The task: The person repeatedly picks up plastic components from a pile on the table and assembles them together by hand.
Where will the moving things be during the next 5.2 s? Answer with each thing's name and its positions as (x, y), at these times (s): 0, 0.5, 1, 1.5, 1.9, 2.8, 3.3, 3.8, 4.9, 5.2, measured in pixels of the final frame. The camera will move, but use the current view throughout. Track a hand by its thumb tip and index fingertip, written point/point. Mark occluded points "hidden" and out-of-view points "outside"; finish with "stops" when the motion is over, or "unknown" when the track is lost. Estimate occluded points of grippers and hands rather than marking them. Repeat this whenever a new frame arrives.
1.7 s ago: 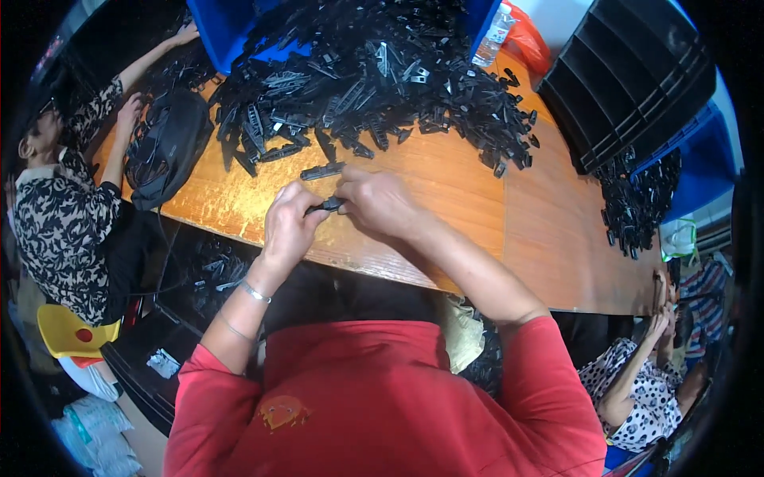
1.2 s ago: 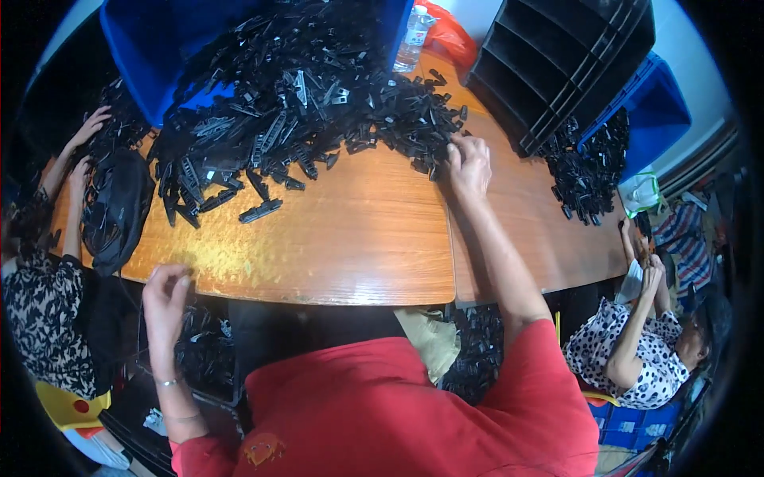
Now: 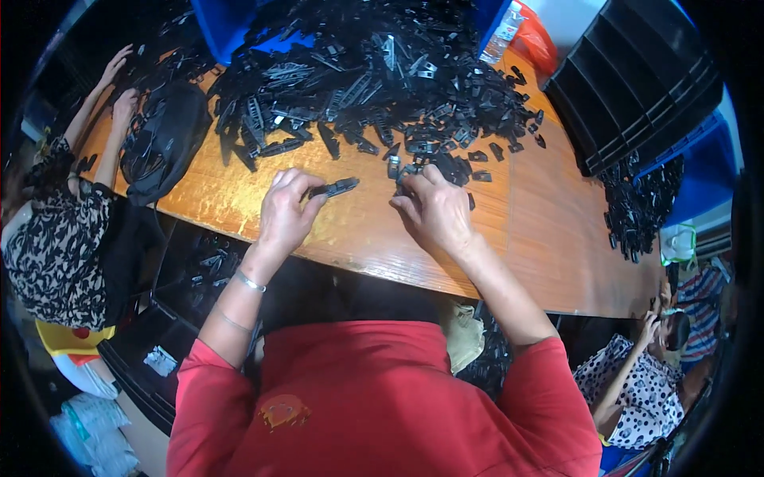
long black plastic clip body: (334, 187) (343, 198) (340, 211) (336, 213) (335, 209) hidden hidden hidden hidden hidden
small black plastic clip lever: (406, 185) (408, 196) (380, 204) (362, 210) hidden hidden hidden hidden hidden hidden
long black plastic clip body: (281, 147) (281, 147) (281, 147) (281, 147) (281, 147) (290, 147) (324, 188) (313, 194) (258, 242) hidden
small black plastic clip lever: hidden hidden hidden hidden hidden hidden (392, 150) (346, 217) hidden hidden
left hand: (319, 198)/(317, 186) (329, 213)/(338, 195) (335, 217)/(334, 198) (329, 220)/(325, 210) (334, 217)/(329, 208) (283, 156)/(278, 152) (311, 202)/(312, 196) (339, 227)/(338, 223) (256, 238)/(255, 225) (284, 173)/(288, 158)
right hand: (401, 199)/(406, 186) (410, 208)/(412, 191) (378, 214)/(385, 200) (362, 220)/(364, 205) (352, 216)/(353, 202) (393, 178)/(389, 166) (393, 177)/(394, 165) (344, 229)/(346, 210) (343, 204)/(350, 197) (388, 166)/(400, 153)

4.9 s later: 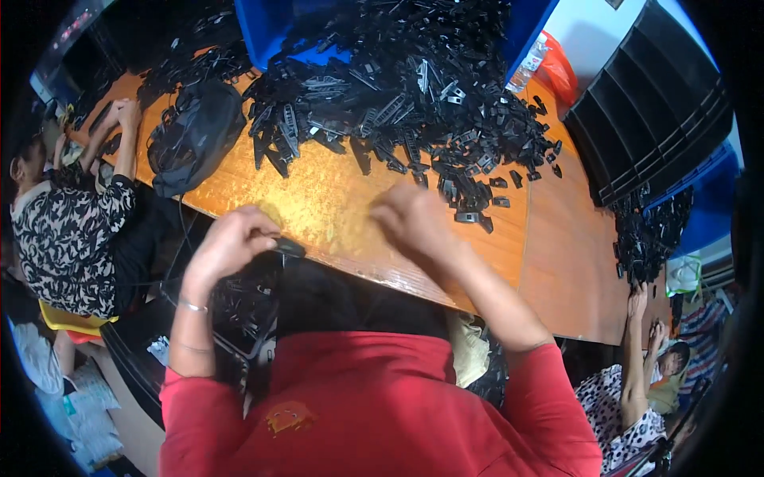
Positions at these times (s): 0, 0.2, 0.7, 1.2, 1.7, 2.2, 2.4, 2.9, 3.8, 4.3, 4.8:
long black plastic clip body: (361, 155) (361, 155) (365, 176) (347, 196) (343, 195) hidden hidden hidden hidden hidden hidden
small black plastic clip lever: hidden hidden (435, 189) (381, 195) hidden hidden hidden hidden hidden hidden hidden
long black plastic clip body: (328, 142) (328, 142) (328, 142) (328, 142) (328, 142) (328, 142) (311, 153) (327, 181) (322, 207) hidden hidden
small black plastic clip lever: hidden hidden hidden hidden hidden hidden hidden (399, 210) (352, 212) hidden hidden
long black plastic clip body: hidden hidden hidden hidden hidden hidden hidden (392, 162) (392, 162) (392, 162) (409, 166)
left hand: (284, 243)/(284, 230) (319, 183)/(324, 169) (355, 177)/(356, 166) (337, 207)/(336, 192) (340, 203)/(337, 194) (264, 220)/(264, 207) (317, 173)/(319, 158) (329, 197)/(328, 186) (325, 220)/(324, 207) (248, 233)/(251, 222) (398, 171)/(404, 167)
right hand: (372, 220)/(380, 213) (417, 187)/(429, 175) (416, 199)/(422, 197) (381, 203)/(388, 193) (359, 201)/(359, 188) (421, 177)/(424, 165) (420, 182)/(427, 172) (397, 227)/(411, 211) (354, 222)/(354, 209) (429, 201)/(440, 191) (448, 202)/(452, 186)

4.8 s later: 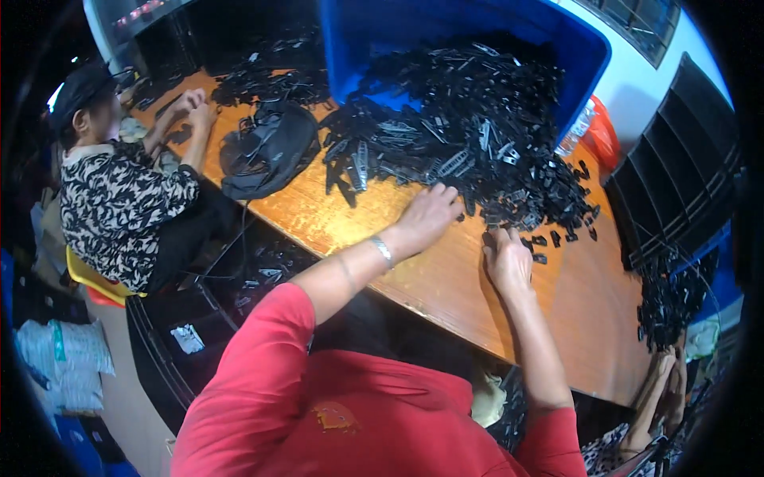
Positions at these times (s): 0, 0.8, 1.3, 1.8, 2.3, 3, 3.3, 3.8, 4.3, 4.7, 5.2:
long black plastic clip body: (458, 212) (426, 237) (425, 236) (420, 235) (421, 236) hidden hidden hidden hidden hidden hidden
small black plastic clip lever: hidden (469, 250) (469, 238) (442, 233) (435, 236) hidden hidden hidden hidden hidden hidden
long black plastic clip body: hidden (396, 204) (396, 204) (396, 204) (396, 204) (396, 204) (399, 202) (394, 218) (402, 248) (394, 248) (395, 246)
small black plastic clip lever: hidden hidden hidden hidden hidden hidden (480, 232) (425, 254) (433, 252) (417, 249) hidden
left hand: (448, 215)/(454, 213) (417, 244)/(421, 227) (412, 244)/(411, 233) (407, 240)/(408, 231) (407, 241)/(410, 233) (358, 219)/(359, 207) (393, 213)/(394, 196) (410, 230)/(402, 210) (396, 256)/(395, 241) (389, 256)/(388, 243) (396, 255)/(394, 247)
right hand: (488, 249)/(494, 235) (468, 258)/(468, 245) (457, 247)/(471, 240) (439, 243)/(446, 231) (430, 246)/(432, 233) (492, 237)/(483, 227) (481, 238)/(482, 232) (427, 265)/(427, 251) (432, 258)/(435, 248) (419, 256)/(422, 244) (412, 251)/(419, 251)

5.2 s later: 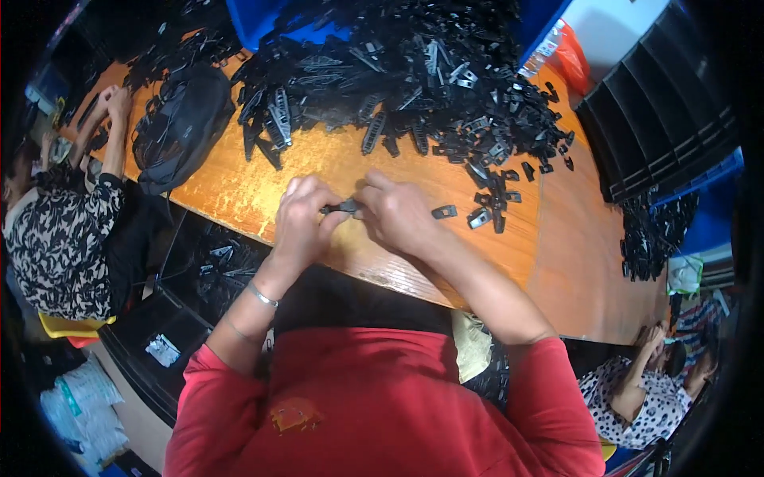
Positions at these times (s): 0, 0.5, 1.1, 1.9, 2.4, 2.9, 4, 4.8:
long black plastic clip body: hidden hidden (374, 126) (362, 176) (367, 198) (349, 219) hidden hidden
small black plastic clip lever: (444, 212) hidden hidden (426, 222) (393, 196) hidden hidden hidden
long black plastic clip body: hidden hidden (313, 138) (309, 157) (309, 157) (309, 157) (323, 153) (332, 188)
small black clip lever with metal spring: (479, 218) (479, 218) (479, 218) (479, 218) (479, 218) (479, 218) (466, 208) (392, 208)
left hand: (343, 217)/(338, 209) (240, 215)/(238, 199) (368, 142)/(362, 128) (352, 187)/(344, 178) (357, 205)/(357, 197) (327, 225)/(327, 214) (309, 166)/(308, 149) (349, 202)/(332, 184)
right hand: (361, 210)/(369, 208) (432, 221)/(430, 212) (433, 213)/(434, 203) (427, 232)/(428, 220) (396, 203)/(396, 189) (388, 224)/(387, 213) (471, 220)/(476, 201) (396, 221)/(399, 205)

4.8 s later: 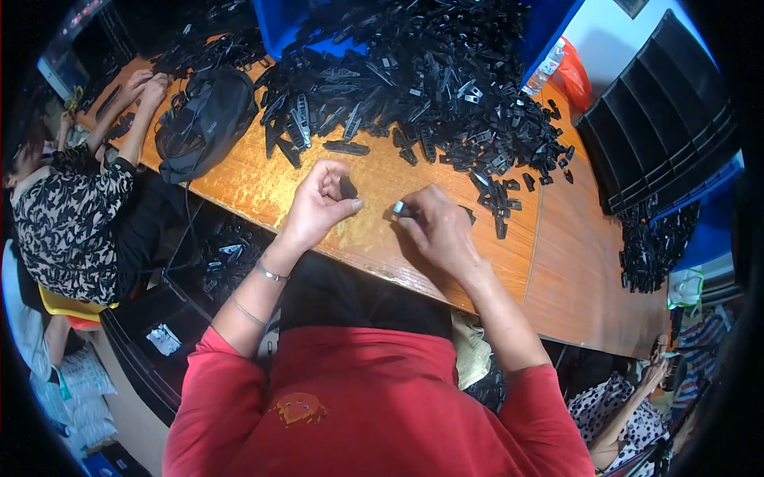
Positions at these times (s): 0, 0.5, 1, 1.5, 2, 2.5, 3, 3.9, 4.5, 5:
long black plastic clip body: (347, 187) (332, 205) (327, 204) hidden hidden hidden hidden hidden hidden hidden
small black clip lever with metal spring: (402, 209) (358, 203) hidden hidden hidden hidden hidden hidden hidden hidden
long black plastic clip body: (346, 148) (346, 148) (346, 148) (346, 148) (353, 161) (339, 193) (335, 196) hidden hidden hidden
small black plastic clip lever: (468, 215) (468, 215) (468, 215) (464, 210) (446, 219) (393, 207) (362, 191) hidden hidden hidden
long black plastic clip body: (289, 151) (289, 151) (289, 151) (289, 151) (289, 151) (289, 151) (289, 151) (289, 151) (295, 156) (311, 191)
small black plastic clip lever: hidden hidden hidden hidden hidden hidden hidden hidden (409, 196) (377, 203)
left hand: (362, 201)/(347, 183) (334, 213)/(329, 196) (332, 214)/(327, 204) (300, 189)/(303, 168) (352, 164)/(345, 155) (333, 203)/(329, 186) (328, 206)/(322, 194) (247, 202)/(246, 192) (287, 158)/(287, 147) (306, 199)/(302, 186)
right hand: (405, 221)/(408, 206) (361, 216)/(364, 201) (347, 211)/(347, 201) (465, 219)/(464, 203) (432, 225)/(434, 211) (395, 216)/(400, 202) (359, 200)/(360, 186) (461, 182)/(466, 174) (412, 206)/(408, 190) (380, 211)/(379, 200)

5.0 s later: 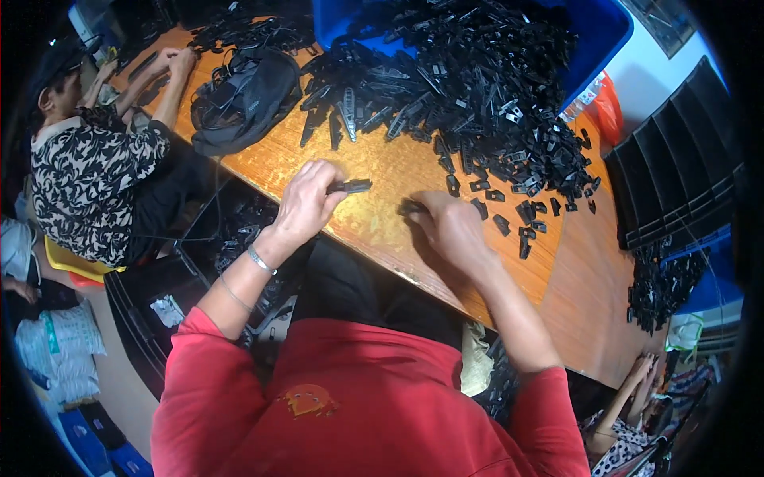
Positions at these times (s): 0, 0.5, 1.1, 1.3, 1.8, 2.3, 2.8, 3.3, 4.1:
small black plastic clip lever: (411, 207) (369, 185) hidden hidden hidden hidden hidden hidden hidden
long black plastic clip body: (335, 131) (335, 131) (335, 131) (334, 128) (337, 159) (340, 176) (355, 182) (349, 180) (346, 181)
small black plastic clip lever: hidden hidden hidden (453, 186) (418, 213) (409, 217) (380, 184) (372, 176) hidden
left hand: (340, 193)/(338, 180) (339, 194)/(336, 185) (263, 190)/(267, 178) (335, 141)/(325, 128) (337, 155)/(332, 145) (336, 170)/(341, 156) (343, 191)/(342, 177) stops
right hand: (413, 216)/(413, 205) (368, 191)/(370, 179) (445, 189)/(453, 180) (451, 194)/(456, 180) (405, 217)/(410, 203) (412, 227)/(413, 215) (376, 193)/(379, 178) (371, 184)/(371, 170) (359, 189)/(362, 180)

